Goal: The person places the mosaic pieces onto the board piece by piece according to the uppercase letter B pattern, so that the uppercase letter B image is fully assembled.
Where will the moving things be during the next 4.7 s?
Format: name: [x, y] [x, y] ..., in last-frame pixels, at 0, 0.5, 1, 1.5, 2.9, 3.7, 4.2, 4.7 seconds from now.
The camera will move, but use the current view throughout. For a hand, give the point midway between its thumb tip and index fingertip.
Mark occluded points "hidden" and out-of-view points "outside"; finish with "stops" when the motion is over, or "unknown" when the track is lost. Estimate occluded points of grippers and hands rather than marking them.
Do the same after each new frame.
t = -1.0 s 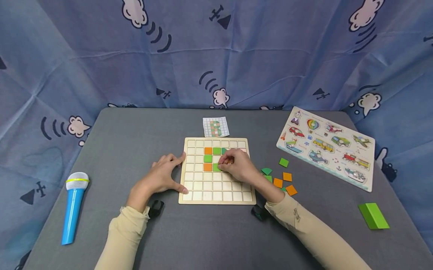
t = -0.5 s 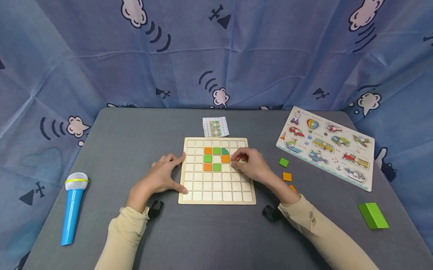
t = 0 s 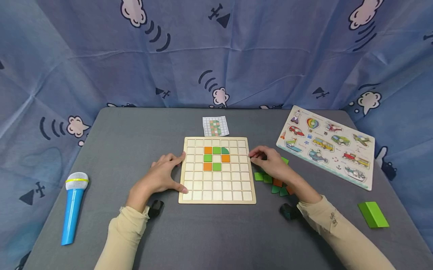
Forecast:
teal quarter-circle tile: [266, 170] [266, 170] [265, 170] [264, 170] [225, 166] stops
right hand: [257, 158] [269, 169] [270, 170] [268, 170] [234, 165] [238, 164] [258, 166] [281, 168]

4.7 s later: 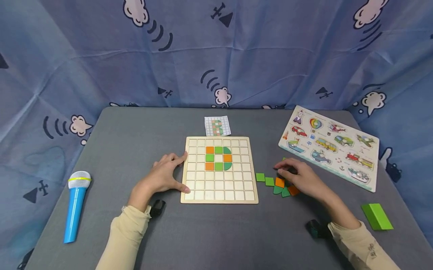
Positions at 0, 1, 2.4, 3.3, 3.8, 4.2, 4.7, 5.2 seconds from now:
green square tile: [269, 181] [268, 182] [212, 173] stops
orange square tile: [288, 179] [288, 179] [288, 179] [288, 179] [288, 179] [288, 179] [288, 179] [277, 177]
right hand: [283, 169] [275, 183] [220, 171] [222, 174] [244, 178] [264, 178] [282, 180] [279, 176]

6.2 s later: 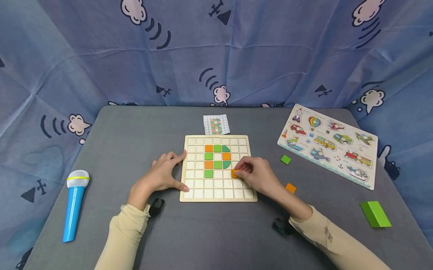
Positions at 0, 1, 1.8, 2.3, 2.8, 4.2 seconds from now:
orange square tile: [235, 174] [218, 174] stops
teal quarter-circle tile: [272, 191] [272, 191] [272, 191] [272, 191] [270, 192] [234, 171]
right hand: [242, 173] [226, 173] [255, 170] [270, 183] [274, 192] [241, 170]

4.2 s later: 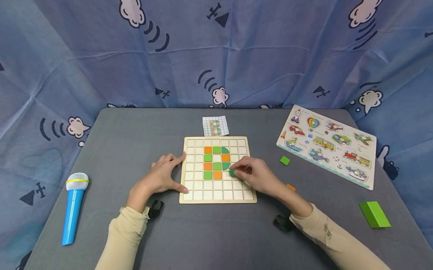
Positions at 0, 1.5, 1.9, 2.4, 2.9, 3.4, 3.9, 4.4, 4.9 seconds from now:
green square tile: [259, 182] [259, 182] [259, 182] [259, 182] [259, 182] [259, 183] [243, 178] [228, 183] [227, 184]
right hand: [240, 171] [247, 176] [268, 170] [278, 176] [274, 182] [267, 183] [251, 180] [237, 185] [236, 186]

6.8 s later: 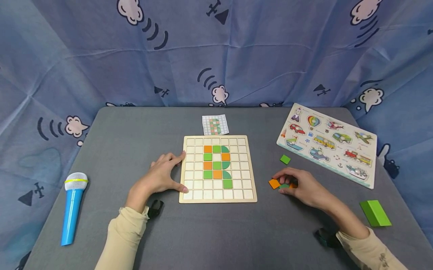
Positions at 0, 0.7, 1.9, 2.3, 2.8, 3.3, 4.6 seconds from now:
orange square tile: [274, 183] [274, 183] [274, 183] [274, 183] [274, 183] [274, 183] [283, 185]
teal quarter-circle tile: [284, 186] [285, 182] [231, 191] [226, 194] stops
right hand: [282, 185] [285, 183] [240, 190] [235, 193] [235, 192] [236, 191] [283, 184]

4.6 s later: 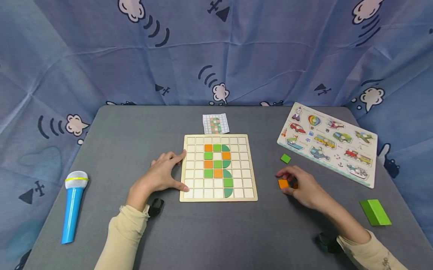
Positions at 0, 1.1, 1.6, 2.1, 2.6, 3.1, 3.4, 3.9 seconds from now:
orange square tile: [283, 184] [229, 182] [219, 193] stops
right hand: [284, 184] [235, 183] [226, 191] [228, 191] [249, 189] [282, 184] [293, 181] [289, 165]

